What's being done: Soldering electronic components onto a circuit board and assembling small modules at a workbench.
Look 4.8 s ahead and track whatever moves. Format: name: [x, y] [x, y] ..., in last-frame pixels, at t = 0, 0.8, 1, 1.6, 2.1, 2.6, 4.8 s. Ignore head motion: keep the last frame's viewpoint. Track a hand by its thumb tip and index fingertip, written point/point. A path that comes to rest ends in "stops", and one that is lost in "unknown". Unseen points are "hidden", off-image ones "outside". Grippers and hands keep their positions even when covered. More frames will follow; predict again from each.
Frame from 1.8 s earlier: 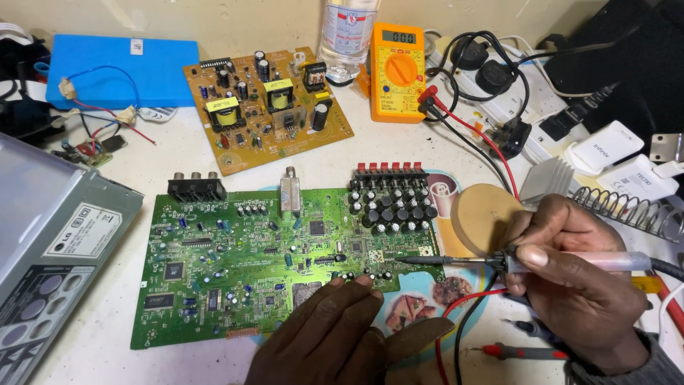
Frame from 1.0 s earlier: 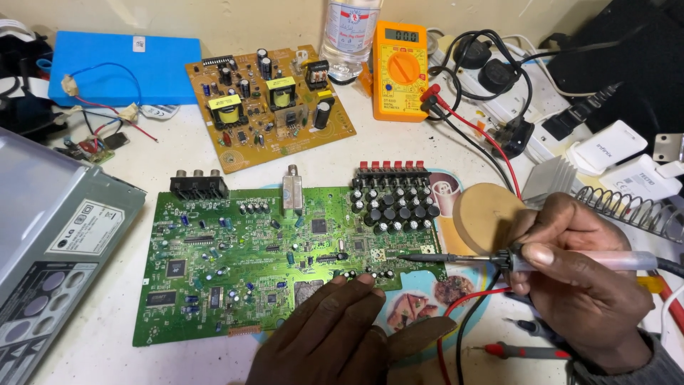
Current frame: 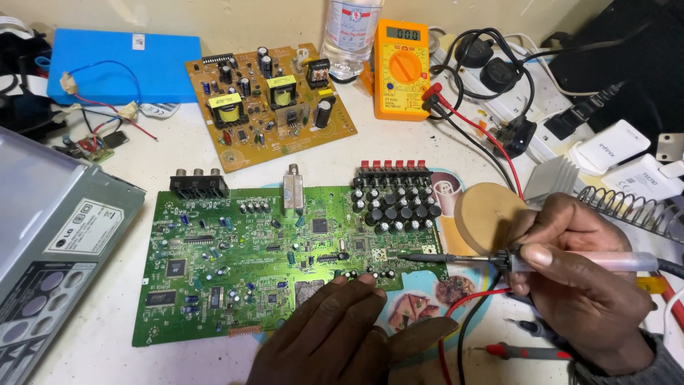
soldering iron: [532, 260] [532, 259] [534, 256] [533, 259] [542, 252] [585, 213] outside
green and brown sanding block: [420, 337] [420, 337] [420, 338] [419, 338] [419, 337] [427, 367] outside
left hand: [404, 331]/[380, 343] [399, 330]/[378, 345] [397, 331]/[380, 344] [413, 334]/[379, 346] [395, 344]/[381, 341] outside/[406, 356] outside
right hand: [536, 248]/[535, 253] [535, 249]/[533, 254] [536, 243]/[532, 248] [536, 248]/[533, 253] [564, 246]/[562, 248] [641, 211]/[644, 204] outside

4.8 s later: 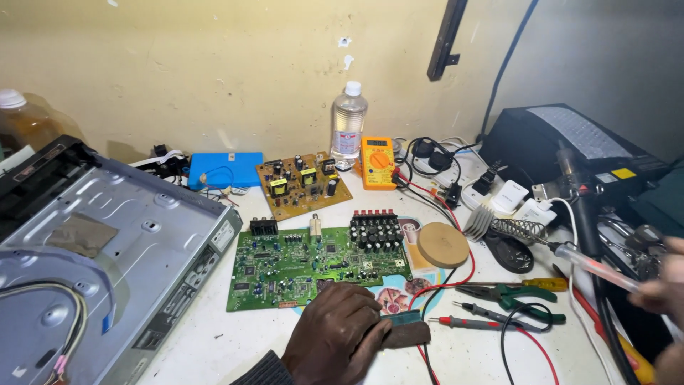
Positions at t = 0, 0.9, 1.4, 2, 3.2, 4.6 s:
brown circuit board: [303, 185] [303, 185] [310, 182] [305, 184] [334, 143] [310, 181]
green and brown sanding block: [401, 330] [388, 319] stops
left hand: [390, 321]/[380, 326] [352, 292]/[351, 281] [297, 200]/[282, 175] [278, 192]/[275, 183] [323, 186]/[338, 166] [284, 195]/[283, 177]
right hand: [632, 296]/[637, 270] [398, 228]/[394, 215] stops

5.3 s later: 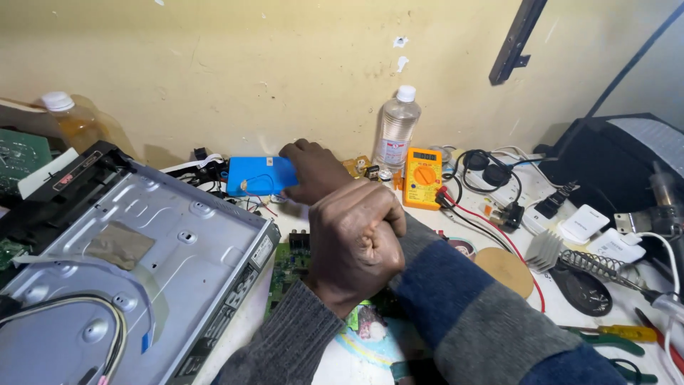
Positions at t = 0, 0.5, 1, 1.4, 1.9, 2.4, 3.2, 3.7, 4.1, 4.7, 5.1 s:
blue plastic box base: [260, 187] [257, 188] [252, 184] [240, 140] [403, 191] [402, 243] [399, 243] [400, 245] [422, 255] [425, 274] [425, 265]
blue plastic lid: [262, 173] [258, 175] [257, 171] [243, 134] [408, 185] [414, 236] [412, 236] [415, 235] [446, 235] [521, 218] [490, 233]
left hand: [380, 208]/[396, 240] [352, 181]/[381, 205] [356, 191]/[384, 206] [363, 197]/[393, 217] [371, 198]/[337, 184] [404, 241]/[376, 211] [425, 249]/[380, 216] [424, 250]/[382, 219] [433, 259]/[398, 215] [409, 274]/[401, 229] [411, 251]/[406, 229]
right hand: [285, 192]/[283, 159] [277, 205]/[270, 168] [282, 196]/[278, 175] [270, 154]/[266, 136] [433, 211]/[433, 188] [435, 261]/[431, 251] [432, 253]/[427, 252] [441, 253]/[426, 231] [472, 227]/[456, 205] [572, 192]/[555, 187] [531, 203]/[515, 204]

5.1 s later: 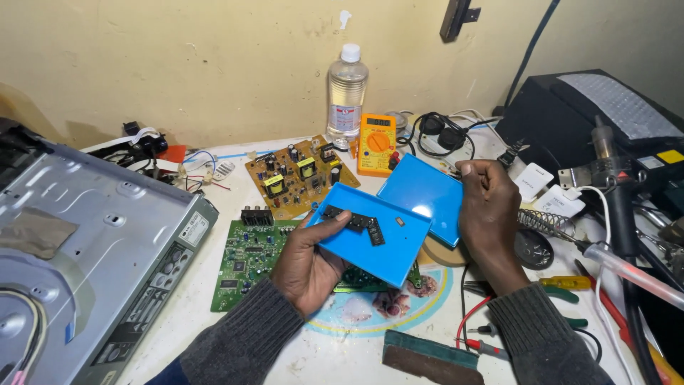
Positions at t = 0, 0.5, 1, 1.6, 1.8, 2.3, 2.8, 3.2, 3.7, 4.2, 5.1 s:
blue plastic box base: [368, 233] [361, 233] [356, 234] [357, 229] [357, 230] [360, 230] [354, 230] [337, 210] [285, 172] [287, 182] [287, 182]
blue plastic lid: [425, 197] [415, 205] [405, 189] stops
small IC chip: [400, 221] [400, 221] [386, 229] [401, 202] [398, 201] [376, 232] [355, 260] [386, 212] [392, 209] [401, 206] [402, 215]
left hand: [351, 220]/[350, 198] [346, 215]/[340, 197] [341, 208]/[343, 194] [337, 205]/[337, 193] [336, 205]/[337, 191] [324, 197]/[334, 196] [329, 204]/[329, 207] [300, 177]/[291, 188] [275, 176]/[223, 156] [373, 203]/[385, 204] [391, 216]/[390, 227]
right hand: [473, 165]/[460, 166] [425, 187]/[422, 177] [394, 237]/[389, 231] [420, 206]/[408, 208] [415, 204]/[407, 208] [409, 206]/[424, 193] [357, 255]/[357, 237] [395, 215]/[396, 205] [397, 223]/[397, 201] [409, 221]/[410, 198] [411, 234]/[421, 211]

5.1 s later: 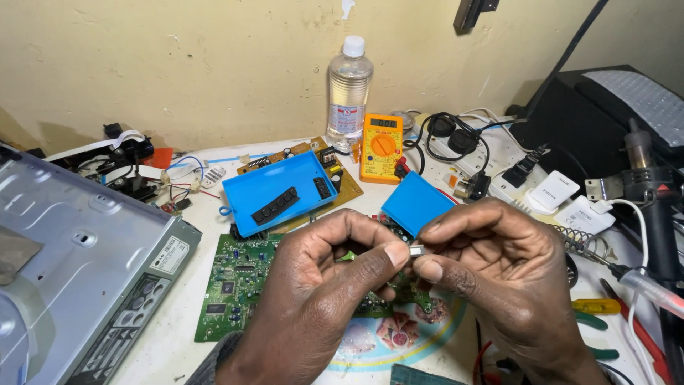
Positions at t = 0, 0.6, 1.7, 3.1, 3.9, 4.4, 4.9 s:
small IC chip: [416, 251] [430, 264] [411, 255] [384, 286] stops
left hand: [401, 248]/[399, 260] [412, 262]/[410, 275] [401, 251]/[396, 268] [361, 280]/[373, 275] [359, 288]/[376, 288] stops
right hand: [424, 267]/[436, 237] [440, 280]/[452, 257] [413, 270]/[419, 245] [388, 287]/[385, 290] [385, 288]/[390, 292] [400, 282]/[393, 287] [395, 284]/[388, 287]

